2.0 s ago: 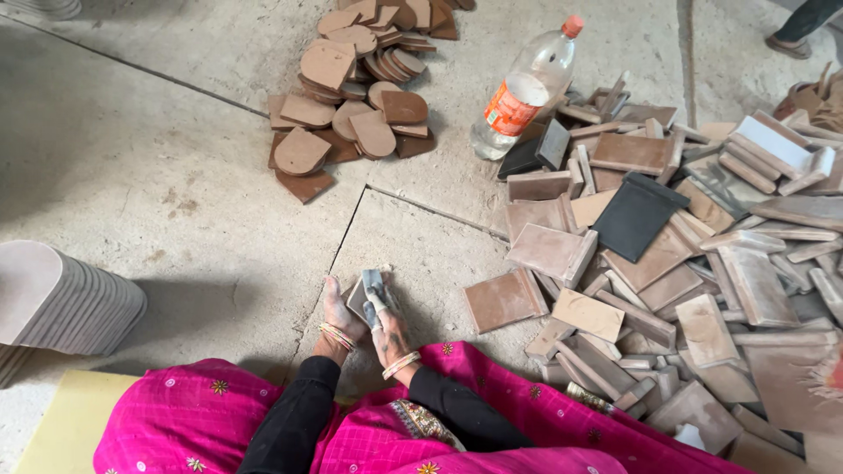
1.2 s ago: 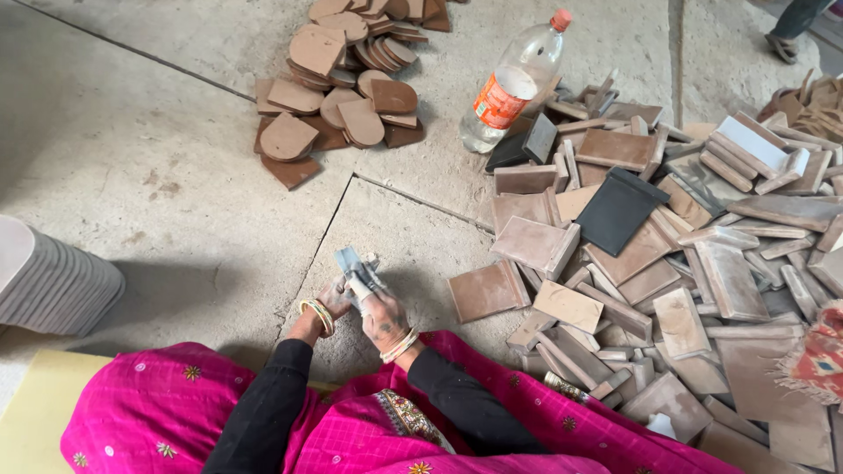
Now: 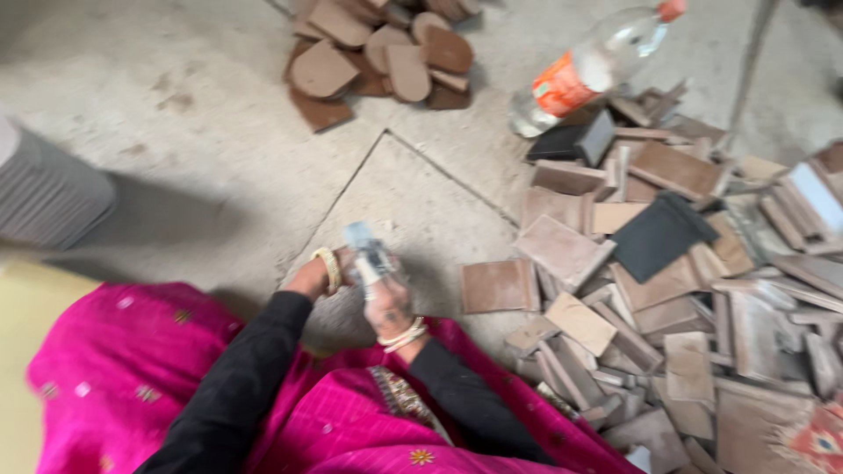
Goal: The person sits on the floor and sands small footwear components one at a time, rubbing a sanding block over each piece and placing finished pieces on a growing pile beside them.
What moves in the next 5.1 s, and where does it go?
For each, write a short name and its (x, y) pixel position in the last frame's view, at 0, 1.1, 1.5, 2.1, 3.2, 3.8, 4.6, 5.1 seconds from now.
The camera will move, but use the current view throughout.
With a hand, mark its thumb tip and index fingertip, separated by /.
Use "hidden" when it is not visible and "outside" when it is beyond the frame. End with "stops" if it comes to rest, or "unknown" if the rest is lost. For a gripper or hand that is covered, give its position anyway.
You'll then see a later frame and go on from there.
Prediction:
blue-grey sanding block: (360, 240) (365, 236) (441, 247) (322, 238) (325, 234) (359, 239) (419, 234) (372, 253)
small rounded brown heel piece: hidden (363, 259) (378, 249) hidden hidden hidden (388, 246) (399, 258)
left hand: (370, 275)/(363, 262) (346, 242)/(354, 244) (362, 255)/(352, 249) (346, 273)/(344, 262) (356, 278)/(356, 263) (374, 275)/(380, 269) (393, 272)/(405, 244) (395, 276)/(405, 248)
right hand: (376, 283)/(368, 265) (387, 284)/(376, 263) (440, 294)/(431, 274) (357, 287)/(337, 266) (360, 267)/(346, 253) (377, 278)/(364, 254) (428, 282)/(421, 260) (401, 288)/(393, 267)

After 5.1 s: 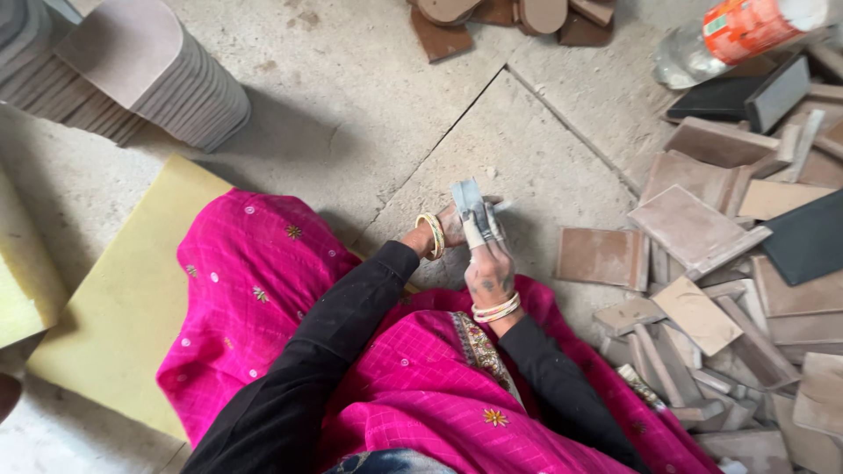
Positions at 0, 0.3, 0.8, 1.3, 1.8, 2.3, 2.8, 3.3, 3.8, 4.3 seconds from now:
blue-grey sanding block: (469, 200) (474, 199) (513, 174) (462, 195) (476, 195) (458, 191) (472, 178) (456, 186) (472, 173) (452, 193)
small rounded brown heel piece: (495, 209) (494, 205) (488, 199) (456, 221) (459, 219) (450, 219) (460, 208) (456, 208) (466, 206) (454, 220)
left hand: (487, 227)/(504, 200) (480, 225)/(506, 201) (486, 222)/(503, 181) (455, 236)/(462, 212) (451, 234)/(464, 211) (467, 222)/(478, 192) (464, 218)/(468, 190) (461, 221)/(463, 206) (459, 231)/(464, 200) (464, 229)/(468, 201)
right hand: (493, 241)/(488, 218) (494, 239)/(489, 224) (522, 226)/(519, 207) (481, 237)/(476, 222) (480, 237)/(475, 220) (482, 233)/(476, 216) (489, 226)/(484, 211) (481, 230)/(475, 201) (487, 225)/(482, 213) (486, 231)/(479, 219)

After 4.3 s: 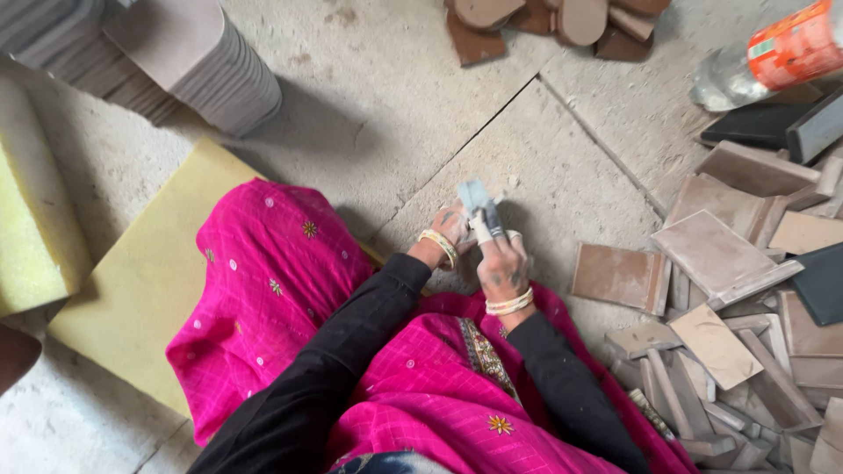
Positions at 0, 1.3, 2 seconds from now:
blue-grey sanding block: (473, 199) (507, 184) (487, 190)
small rounded brown heel piece: (472, 226) (490, 221) (473, 225)
left hand: (481, 236)/(487, 209) (478, 245)/(478, 214) (470, 248)/(472, 221)

